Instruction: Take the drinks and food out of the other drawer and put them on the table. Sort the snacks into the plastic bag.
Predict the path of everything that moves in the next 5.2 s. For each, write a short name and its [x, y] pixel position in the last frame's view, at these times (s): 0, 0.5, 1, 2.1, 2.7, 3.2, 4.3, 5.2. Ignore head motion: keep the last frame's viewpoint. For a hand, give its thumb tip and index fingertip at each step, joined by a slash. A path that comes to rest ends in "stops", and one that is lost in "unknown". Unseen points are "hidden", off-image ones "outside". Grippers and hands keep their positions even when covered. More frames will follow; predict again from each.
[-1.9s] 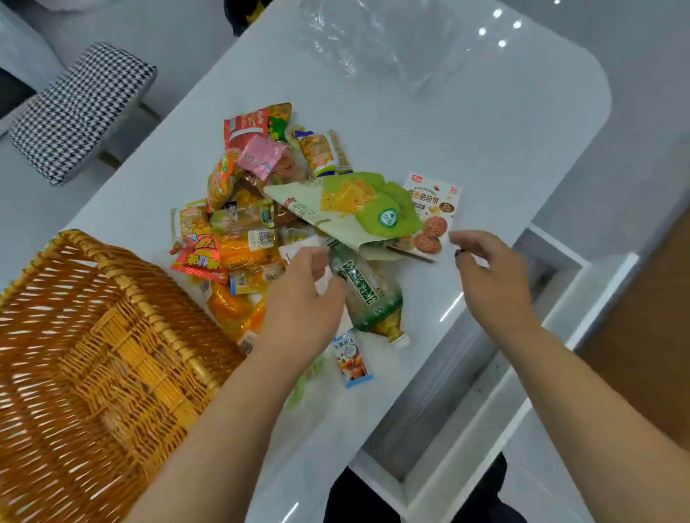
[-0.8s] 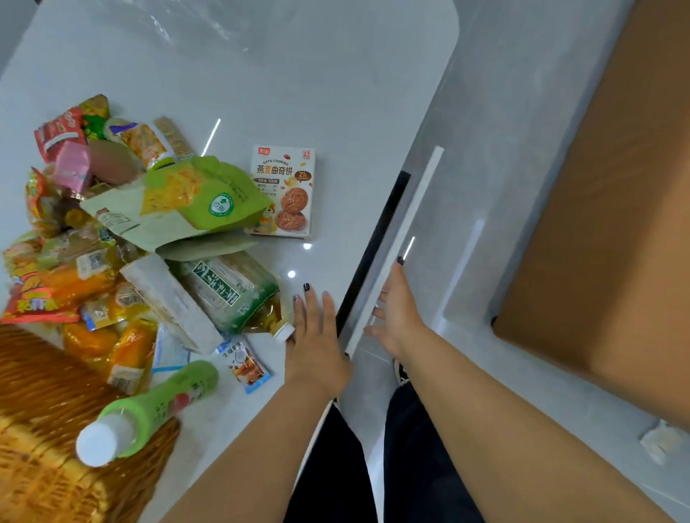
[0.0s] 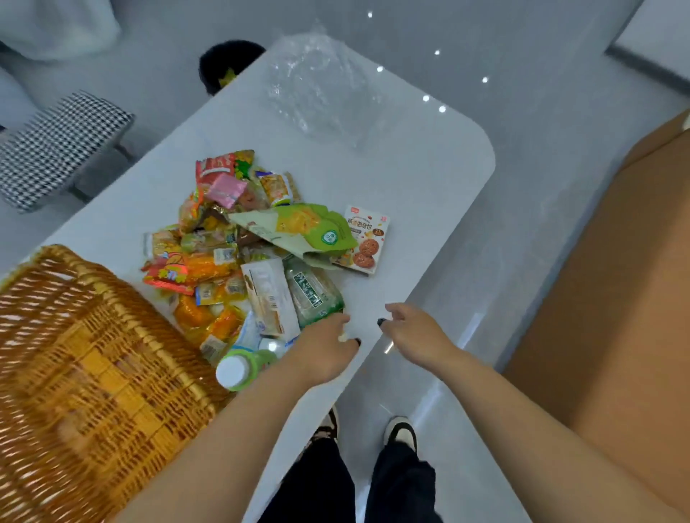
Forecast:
left hand: [357, 337]/[351, 313] [195, 435]/[202, 376] outside outside outside outside outside/[113, 26] [198, 200]/[232, 185]
right hand: [381, 318]/[384, 303] [275, 422]/[280, 358] outside/[48, 466] outside outside outside [22, 47]/[72, 88] [180, 223]/[195, 236]

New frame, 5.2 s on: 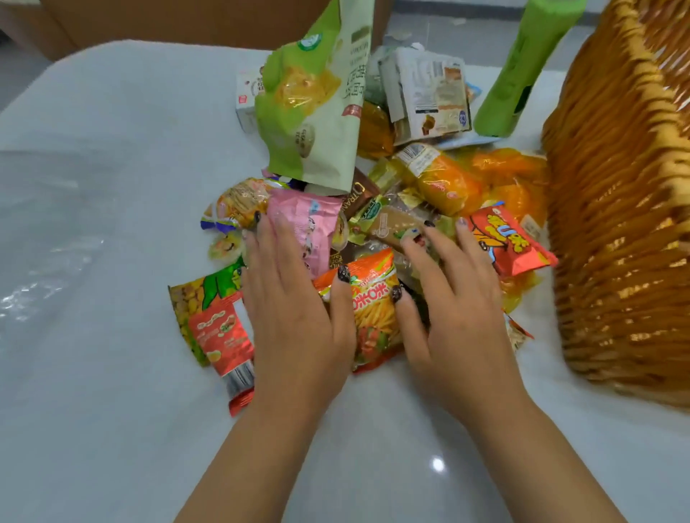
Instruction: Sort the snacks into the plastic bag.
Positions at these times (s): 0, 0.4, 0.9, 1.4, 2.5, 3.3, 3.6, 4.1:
clear plastic bag with white lettering: [54, 248] [54, 248] [54, 248] [11, 227] [118, 65] [74, 426] hidden [156, 277]
right hand: [404, 289]/[411, 240] [420, 341]/[391, 310] outside/[269, 493] [267, 481]/[244, 419] unknown

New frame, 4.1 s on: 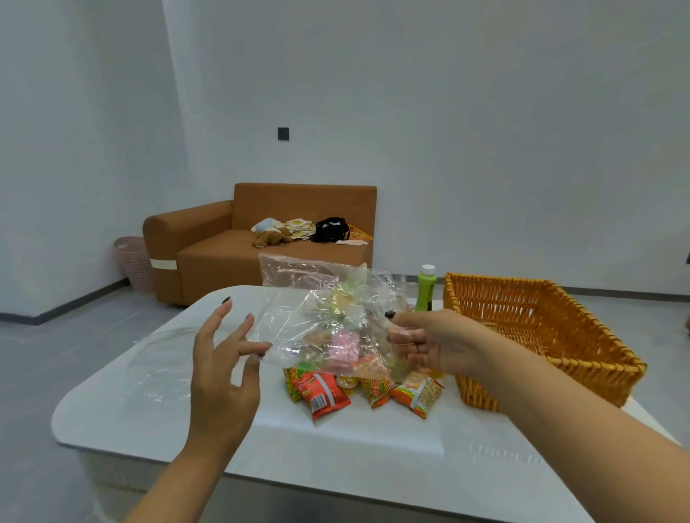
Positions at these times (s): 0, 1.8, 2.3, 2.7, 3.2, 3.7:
clear plastic bag with white lettering: [332, 315] hidden [406, 399] [377, 358] [268, 275] [312, 326]

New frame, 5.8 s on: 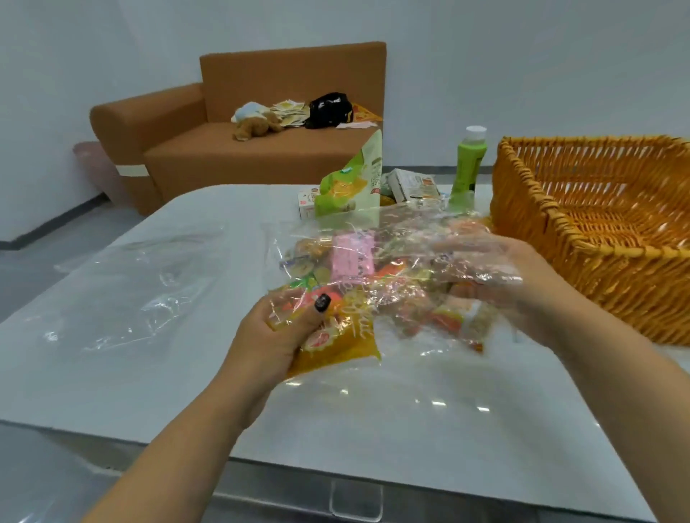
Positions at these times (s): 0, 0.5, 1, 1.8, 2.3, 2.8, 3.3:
clear plastic bag with white lettering: [388, 286] [331, 242] [332, 223] [291, 187] [320, 224] [329, 238] [350, 260]
yellow wrapped bread bun: [332, 336] [302, 305] [309, 285] [271, 276] [285, 332] [279, 343] [261, 352]
yellow wrapped bread bun: hidden [468, 226] [454, 224] [486, 209] [481, 315] [530, 469] [503, 290]
flat yellow sachet with blue edge: hidden hidden hidden [441, 276] [426, 455] [442, 391] [456, 387]
left hand: [332, 297]/[310, 289] [293, 284]/[286, 279] [301, 270]/[300, 264] [249, 250]/[254, 246] [262, 294]/[271, 293] [256, 294]/[276, 298] [236, 301]/[255, 298]
right hand: [433, 280]/[431, 254] [463, 234]/[464, 246] [451, 236]/[468, 206] [463, 223]/[466, 191] [487, 270]/[497, 265] [462, 420]/[447, 384] [525, 286]/[516, 281]

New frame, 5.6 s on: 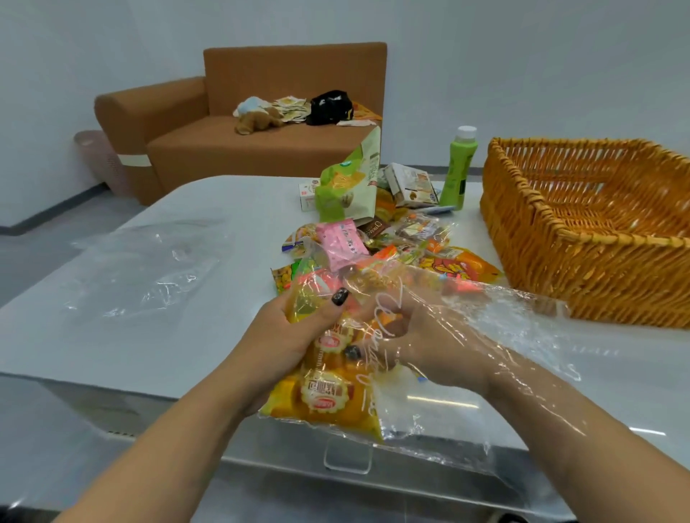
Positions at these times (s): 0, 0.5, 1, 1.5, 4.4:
clear plastic bag with white lettering: [415, 361] [322, 275] [311, 269] [362, 305] [212, 171]
yellow wrapped bread bun: [323, 396] [254, 332] [243, 327] [286, 356] [214, 247]
yellow wrapped bread bun: [336, 340] [241, 282] [229, 282] [284, 303] [171, 221]
yellow wrapped bread bun: [380, 336] [380, 336] [425, 271] [416, 273] [135, 190]
large green snack pouch: [349, 183] [349, 183] [349, 183] [349, 183] [240, 203]
left hand: [344, 302]/[342, 291] [234, 257]/[239, 263] [219, 253]/[220, 251] [271, 261]/[260, 240] [135, 195]/[138, 203]
right hand: [348, 356]/[353, 337] [410, 276]/[406, 275] [403, 276]/[419, 255] [431, 274]/[408, 261] [275, 225]/[283, 223]

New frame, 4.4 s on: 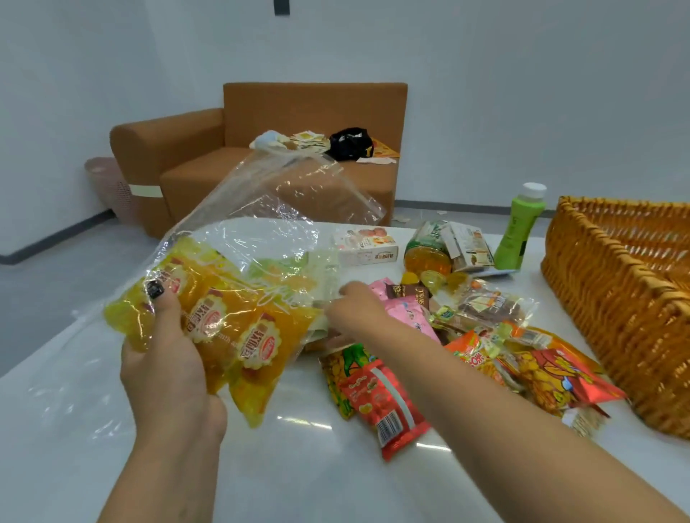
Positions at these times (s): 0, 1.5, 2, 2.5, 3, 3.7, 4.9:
clear plastic bag with white lettering: [264, 248] [358, 272] [357, 277] [365, 273] [409, 299] [484, 442] [536, 522]
yellow wrapped bread bun: [262, 347] [331, 355] [328, 363] [338, 355] [367, 385] outside outside
yellow wrapped bread bun: [210, 315] [292, 317] [292, 324] [306, 318] [336, 332] [383, 466] [423, 519]
yellow wrapped bread bun: [170, 284] [275, 289] [280, 295] [295, 285] [328, 292] [401, 410] [449, 457]
yellow wrapped bread bun: hidden hidden [513, 330] [511, 316] [533, 332] outside outside
large green snack pouch: [291, 283] [286, 320] stops
left hand: [168, 286]/[169, 291] [277, 286]/[281, 293] [278, 291]/[282, 298] [293, 286]/[310, 291] [323, 290]/[328, 293] [383, 406]/[368, 373] [426, 448]/[409, 409]
right hand: [327, 303]/[333, 296] [512, 305]/[510, 268] [509, 346]/[500, 302] [491, 317]/[488, 303] [524, 347]/[535, 314] outside outside/[530, 503]

